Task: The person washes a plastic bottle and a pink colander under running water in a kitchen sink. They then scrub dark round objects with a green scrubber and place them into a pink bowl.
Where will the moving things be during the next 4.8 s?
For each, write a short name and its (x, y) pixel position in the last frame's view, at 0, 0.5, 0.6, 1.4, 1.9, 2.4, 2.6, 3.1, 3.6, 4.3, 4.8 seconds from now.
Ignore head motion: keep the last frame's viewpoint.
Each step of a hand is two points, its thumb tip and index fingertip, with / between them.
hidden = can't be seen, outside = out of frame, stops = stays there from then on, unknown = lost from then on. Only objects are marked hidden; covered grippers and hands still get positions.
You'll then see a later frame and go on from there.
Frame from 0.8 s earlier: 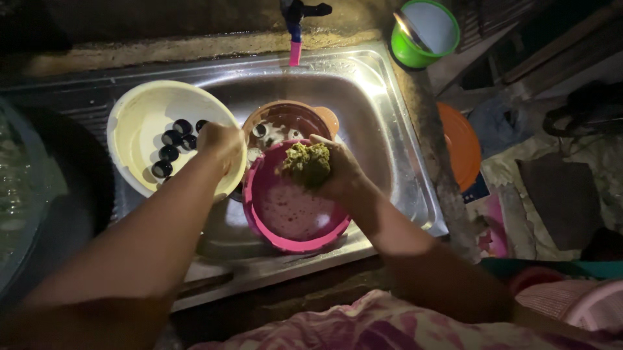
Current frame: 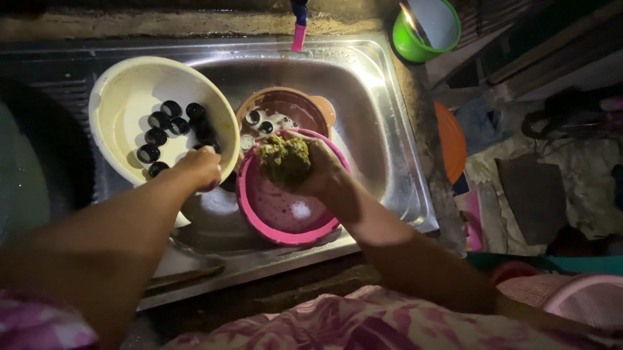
green scrubber: (284, 159) (244, 82) (243, 83) (231, 110) (234, 142) (227, 122) (205, 125) (207, 121) (236, 117) (297, 202) (291, 217)
black bottle cap: hidden (192, 64) (204, 47) hidden hidden (183, 108) hidden hidden hidden hidden hidden
left hand: (216, 175)/(214, 167) (178, 52)/(185, 55) (184, 37)/(192, 35) (202, 18)/(209, 37) (182, 73)/(200, 98) (164, 82)/(190, 88) (193, 96)/(221, 95) (206, 88)/(231, 93) (212, 89)/(239, 90) (244, 88)/(250, 101) (221, 128)/(177, 59)
right hand: (285, 131)/(271, 133) (247, 25)/(234, 45) (243, 18)/(229, 44) (216, 52)/(207, 52) (205, 108)/(208, 102) (231, 82)/(220, 80) (201, 100)/(203, 90) (196, 101)/(197, 80) (226, 88)/(231, 89) (276, 164)/(276, 165) (225, 128)/(236, 57)

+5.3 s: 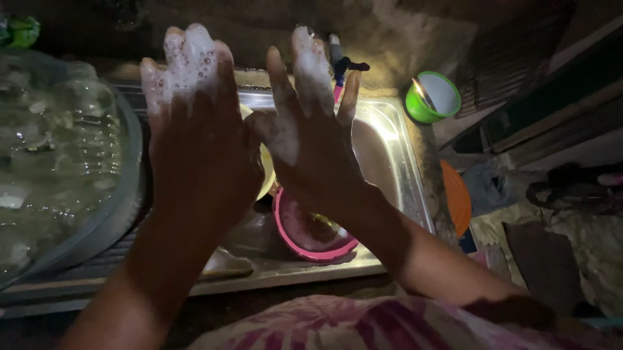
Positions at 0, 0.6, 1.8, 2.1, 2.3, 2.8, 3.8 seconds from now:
green scrubber: (322, 228) (322, 228) (311, 221) (312, 232) (293, 234) (289, 191) (290, 161)
pink plastic bowl: (318, 216) (318, 216) (318, 216) (319, 220) (302, 218) stops
left hand: (253, 127)/(214, 49) (237, 144)/(200, 76) (241, 199)/(240, 192) (236, 208)/(233, 200) (235, 208)/(230, 196) (244, 160)/(240, 163) (260, 139)/(264, 130)
right hand: (254, 125)/(281, 60) (239, 142)/(251, 81) (297, 222)/(302, 208) (306, 223)/(307, 200) (292, 225)/(291, 194) (286, 174)/(282, 177) (282, 137)/(274, 135)

